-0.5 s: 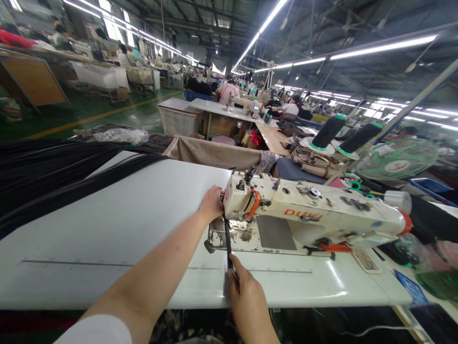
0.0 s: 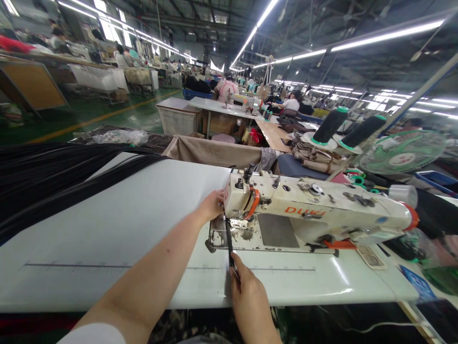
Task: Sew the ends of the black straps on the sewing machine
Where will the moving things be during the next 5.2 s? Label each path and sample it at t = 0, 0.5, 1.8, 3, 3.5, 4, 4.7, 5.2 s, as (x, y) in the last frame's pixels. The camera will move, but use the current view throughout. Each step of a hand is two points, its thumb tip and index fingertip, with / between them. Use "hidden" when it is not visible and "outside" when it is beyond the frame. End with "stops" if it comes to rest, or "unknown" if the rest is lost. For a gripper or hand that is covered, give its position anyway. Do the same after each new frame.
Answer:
black strap: (230, 252) (230, 250) (226, 226) (227, 221) hidden hidden (226, 232) (225, 241)
right hand: (236, 271)/(231, 252) (235, 267)/(230, 249) (200, 231)/(193, 242) (231, 259)/(230, 241) unknown

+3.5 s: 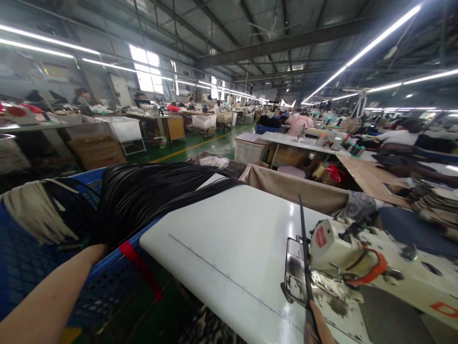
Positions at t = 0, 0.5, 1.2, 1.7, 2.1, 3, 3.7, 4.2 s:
black strap: hidden hidden (311, 289) (311, 300) (309, 296) (306, 253) (308, 241) (310, 233)

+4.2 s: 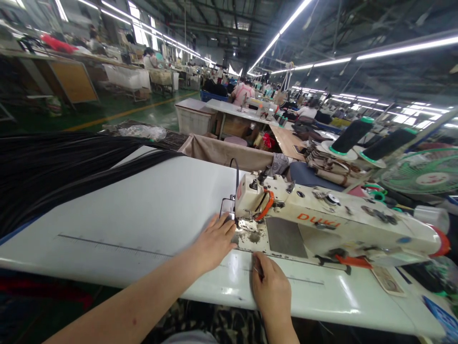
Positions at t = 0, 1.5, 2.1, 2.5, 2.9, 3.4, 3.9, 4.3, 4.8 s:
black strap: (237, 188) (207, 194) (202, 209) (213, 217) (212, 231) (178, 236) (190, 206) (202, 206) (229, 279)
small thread snips: (258, 269) (258, 268) (258, 269) (258, 268) (259, 269) outside outside outside outside
left hand: (235, 243)/(238, 227) (229, 218)/(230, 219) (228, 234)/(231, 232) (234, 243)/(237, 236) (232, 252)/(235, 233) (230, 268)/(236, 251) (234, 258)/(236, 257) (243, 270)/(245, 253) (236, 266)/(239, 251)
right hand: (260, 264)/(255, 254) (261, 269)/(255, 256) (261, 271)/(255, 257) (262, 272)/(255, 257) (263, 274)/(257, 256) (305, 304)/(292, 299) outside outside outside

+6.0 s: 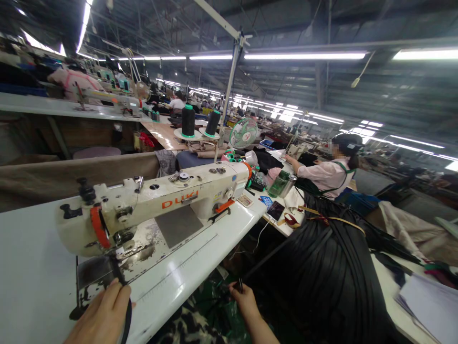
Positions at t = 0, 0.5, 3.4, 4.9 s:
black strap: (127, 321) (133, 318) (88, 219) (100, 211)
black strap: (270, 255) (269, 236) (143, 287) (99, 293)
small thread snips: (240, 286) (250, 261) hidden hidden
left hand: (124, 306)/(132, 290) (109, 308)/(129, 287) (114, 276)/(119, 258) (110, 237)/(113, 228)
right hand: (232, 272)/(233, 283) (239, 253)/(239, 256) (165, 295)/(168, 277) (135, 303)/(131, 286)

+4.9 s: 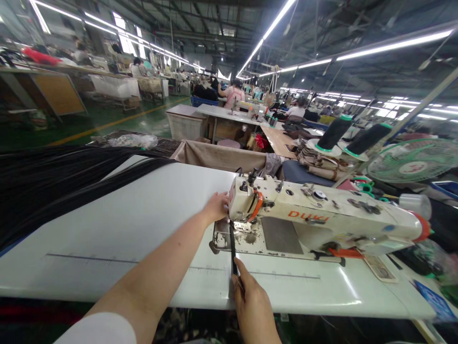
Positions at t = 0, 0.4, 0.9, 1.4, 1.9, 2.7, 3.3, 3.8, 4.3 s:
black strap: (231, 189) (231, 185) (225, 187) (198, 187) (174, 198) (172, 203) outside hidden hidden
black strap: (233, 253) (233, 252) (233, 249) (229, 236) (229, 236) (230, 230) stops
small thread snips: hidden hidden hidden (226, 255) (207, 243) hidden hidden hidden hidden
left hand: (230, 210)/(233, 205) (229, 206)/(235, 201) (227, 202)/(227, 202) (209, 198)/(207, 203) (185, 227)/(184, 228) (146, 238)/(148, 238) outside unknown
right hand: (238, 276)/(235, 258) (236, 272)/(233, 255) (238, 266)/(236, 251) (228, 258)/(220, 258) (209, 234)/(200, 244) (234, 258)/(230, 241) (235, 263)/(235, 244) unknown

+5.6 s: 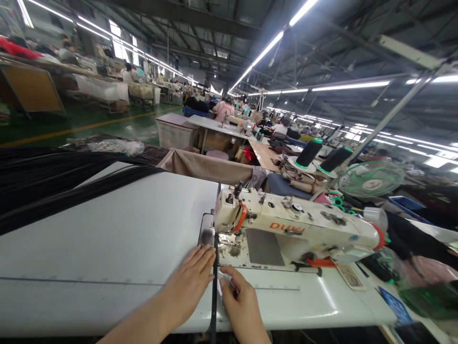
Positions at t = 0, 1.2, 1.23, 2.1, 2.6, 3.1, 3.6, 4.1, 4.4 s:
black strap: (215, 268) (215, 212) (215, 212) (217, 200) (218, 190) (199, 202) (179, 214) (185, 233) (186, 242)
left hand: (211, 274)/(218, 255) (215, 273)/(217, 252) (215, 272)/(217, 252) (212, 255)/(217, 241) (215, 228)/(220, 226) (213, 231)/(215, 227) (207, 238)/(207, 240) (213, 257)/(215, 250) (221, 271)/(217, 248)
right hand: (222, 277)/(220, 268) (235, 280)/(229, 270) (235, 280)/(229, 270) (236, 282)/(228, 272) stops

